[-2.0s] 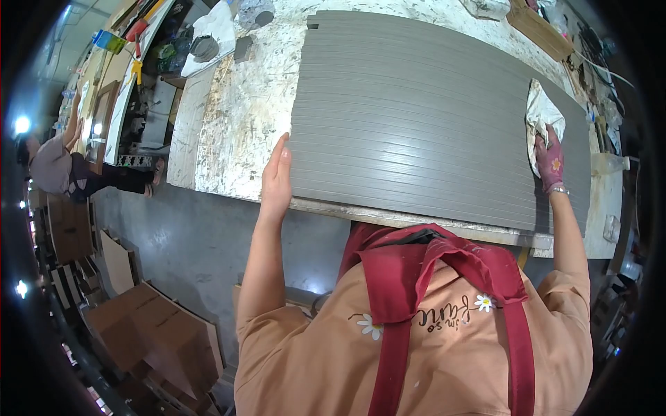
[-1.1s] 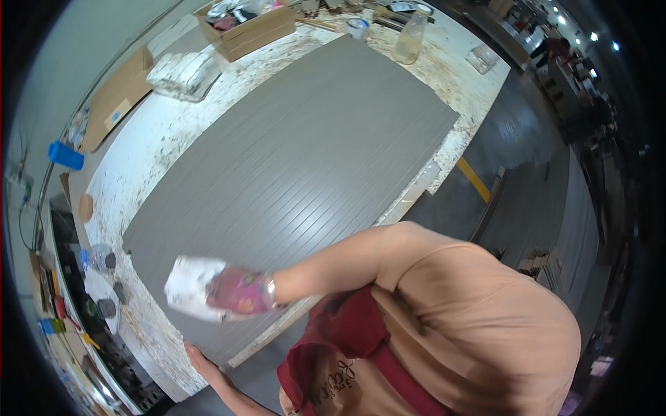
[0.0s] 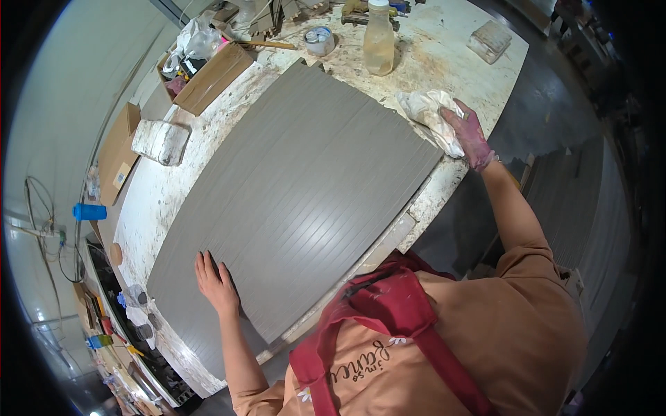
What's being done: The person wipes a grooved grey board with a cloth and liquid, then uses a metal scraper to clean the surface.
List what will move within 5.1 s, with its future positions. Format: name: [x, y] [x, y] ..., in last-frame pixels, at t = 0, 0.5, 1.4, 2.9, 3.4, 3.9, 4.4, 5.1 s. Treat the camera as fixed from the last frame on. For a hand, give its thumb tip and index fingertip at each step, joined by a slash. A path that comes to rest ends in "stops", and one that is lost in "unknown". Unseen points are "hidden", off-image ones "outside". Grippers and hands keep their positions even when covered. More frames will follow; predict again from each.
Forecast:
grooved grey board: [291, 203] [291, 203] [291, 203] [294, 202] [292, 196] [271, 211] stops
white wiping cloth: [433, 116] [277, 183] [325, 48] [298, 69] [400, 82] [389, 93] stops
left hand: [221, 265]/[205, 253] [221, 273]/[206, 260] [223, 166]/[211, 159] [220, 165]/[210, 160] [224, 165]/[212, 158] [177, 224]/[174, 222] [178, 222]/[176, 221] [278, 245]/[268, 257]
right hand: [441, 111]/[446, 101] [308, 207]/[295, 201] [321, 44]/[329, 36] [290, 98]/[284, 89] [407, 70]/[412, 64] [322, 74]/[336, 45] [305, 89]/[303, 61] [263, 116]/[261, 95]

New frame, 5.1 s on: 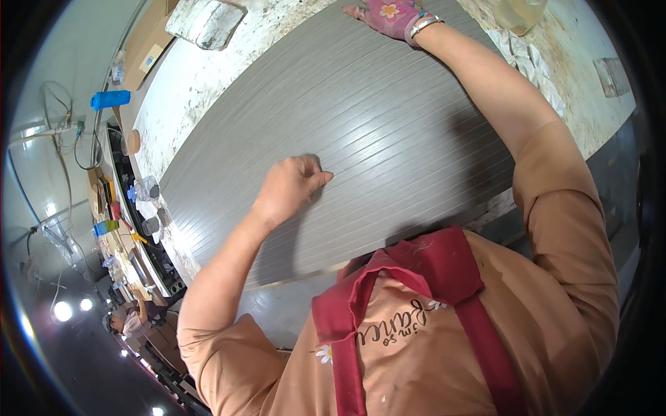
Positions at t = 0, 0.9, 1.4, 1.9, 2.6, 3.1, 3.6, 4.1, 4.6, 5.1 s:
grooved grey board: [343, 135] [343, 135] [343, 135] [343, 135] [343, 135] [343, 135] [305, 160] [312, 152] [352, 111] [352, 111]
white wiping cloth: [531, 68] [531, 68] [531, 68] [531, 68] [531, 68] [531, 68] [531, 68] [531, 68] [547, 75] [432, 122]
left hand: [331, 175]/[314, 186] [338, 169]/[326, 186] [436, 141]/[421, 104] [226, 266]/[211, 269] [249, 256]/[233, 246] [180, 187]/[165, 179] [176, 159]/[175, 156] [172, 167]/[174, 165] [172, 165]/[175, 166] [262, 151]/[253, 124]
right hand: [354, 13]/outside [355, 11]/outside [357, 7]/outside [350, 11]/outside [368, 0]/outside [338, 27]/[336, 0] [342, 26]/outside [382, 30]/outside [559, 79]/[563, 72] [503, 143]/[487, 113]

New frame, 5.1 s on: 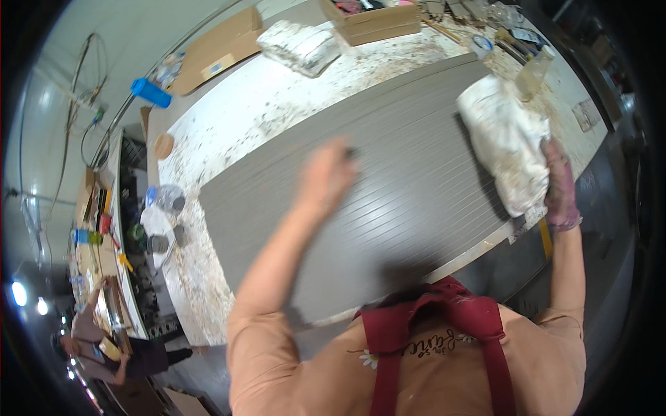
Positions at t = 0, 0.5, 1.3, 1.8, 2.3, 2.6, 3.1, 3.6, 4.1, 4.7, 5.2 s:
grooved grey board: [359, 187] [359, 187] [359, 187] [359, 187] [359, 187] [359, 187] [359, 187] [359, 187] [359, 187] [359, 187] [389, 186]
white wiping cloth: [506, 140] [494, 198] [598, 101] [544, 50] [576, 129] [571, 140] [557, 144] [557, 144] [556, 160] [437, 74] [474, 64]
clear bottle of yellowish liquid with white cap: [533, 74] [533, 74] [533, 74] [533, 74] [547, 114] [547, 109] [543, 83] [537, 88] [516, 67] [522, 66] [522, 66]
left hand: [353, 170]/[348, 143] [497, 164]/[485, 173] [472, 160]/[469, 157] [502, 125]/[499, 116] [530, 116]/[544, 97] [527, 96]/[549, 96] [527, 71]/[547, 76] [527, 94]/[548, 88] [512, 80]/[494, 48] [223, 178]/[210, 165] [228, 176]/[223, 168]
right hand: [545, 143]/[531, 133] [555, 157]/[544, 132] [605, 108]/[599, 91] [529, 61]/[536, 43] [570, 138]/[577, 129] [578, 146]/[566, 130] [569, 151]/[556, 135] [572, 150]/[558, 136] [559, 169]/[565, 155] [453, 77]/[442, 65] [475, 70]/[478, 68]

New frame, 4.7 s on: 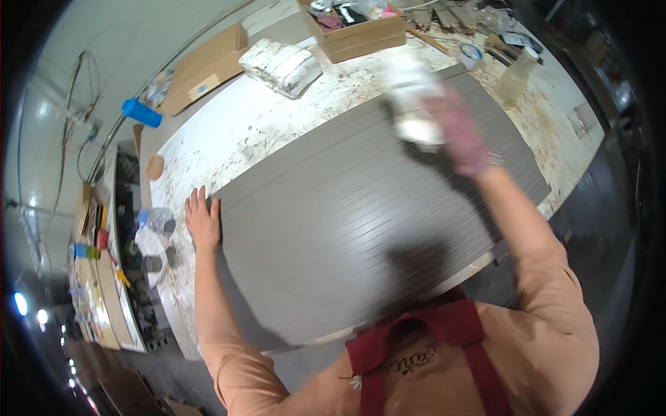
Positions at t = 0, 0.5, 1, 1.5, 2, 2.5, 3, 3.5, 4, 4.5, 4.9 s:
grooved grey board: [369, 213] [371, 213] [375, 200] [370, 205] [369, 206] [371, 201] [349, 228] [359, 228] stops
white wiping cloth: [412, 99] [461, 79] [470, 77] [458, 82] [422, 95] [301, 159] [280, 160] [315, 149] [237, 204] [255, 179] [204, 212]
left hand: [213, 203]/[200, 191] [218, 201]/[213, 192] [214, 205]/[210, 196] [210, 203]/[206, 195] [210, 203]/[207, 196] [211, 206]/[206, 197] [226, 201]/[218, 193] [196, 213]/[200, 203] [178, 221]/[195, 202] stops
right hand: [431, 100]/[420, 87] [462, 84]/[465, 82] [472, 88]/[472, 79] [466, 91]/[464, 85] [429, 104]/[425, 96] [309, 184]/[309, 161] [302, 185]/[286, 171] [332, 173]/[317, 154] [254, 221]/[235, 214] [269, 201]/[252, 188] [223, 228]/[211, 215]

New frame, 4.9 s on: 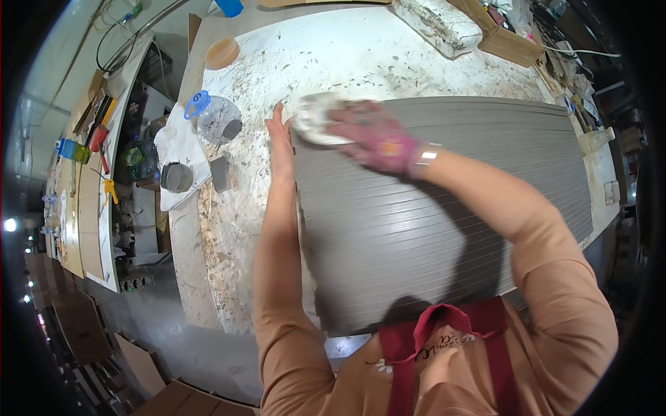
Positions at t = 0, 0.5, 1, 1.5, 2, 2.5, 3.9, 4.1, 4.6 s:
grooved grey board: [437, 208] [437, 208] [437, 208] [447, 193] [450, 184] [444, 187] [430, 181] stops
white wiping cloth: [323, 120] [341, 141] [359, 150] [550, 115] [574, 118] [576, 117] [579, 139] [588, 144] [581, 144]
left hand: [264, 118]/[279, 105] [252, 125]/[272, 108] [292, 91]/[287, 84] [381, 96]/[367, 92] [379, 92]/[363, 100] [371, 93]/[357, 101] [518, 133]/[509, 101] stops
right hand: [344, 150]/[331, 127] [351, 180]/[338, 154] [361, 192]/[349, 173] [524, 123]/[525, 111] [556, 119]/[559, 109] [558, 124]/[562, 112] [569, 148]/[566, 139] [574, 149]/[572, 140] [568, 153]/[567, 147]

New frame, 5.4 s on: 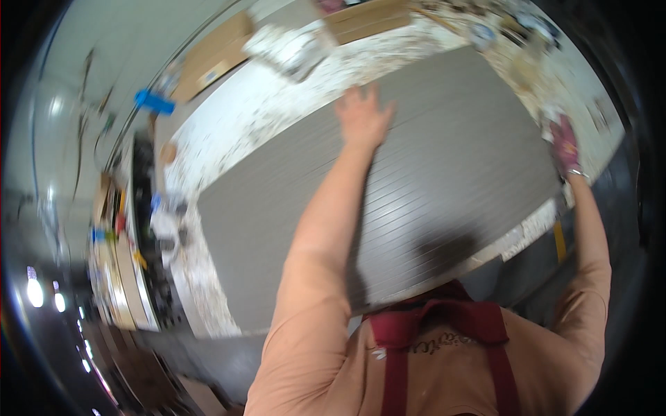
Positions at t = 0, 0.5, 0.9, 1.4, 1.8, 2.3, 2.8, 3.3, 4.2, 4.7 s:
grooved grey board: [380, 187] [380, 187] [340, 185] [363, 199] [385, 208] [435, 181] [445, 209] [419, 221] [327, 201] [335, 196]
left hand: [391, 106]/[371, 83] [430, 196]/[409, 164] [412, 290]/[416, 280] [384, 311]/[396, 312] [364, 329]/[369, 332] [362, 301]/[366, 306] [346, 247]/[354, 255] [332, 273]/[323, 240] [247, 220]/[228, 215] [255, 220]/[238, 219]
right hand: [553, 128]/[555, 115] [460, 84]/[452, 66] [391, 71]/[391, 63] [414, 110]/[430, 104] [477, 163]/[493, 163] [538, 228]/[546, 234] [536, 256]/[542, 257] [506, 291]/[521, 283] [354, 367]/[369, 349] [403, 312]/[400, 309]

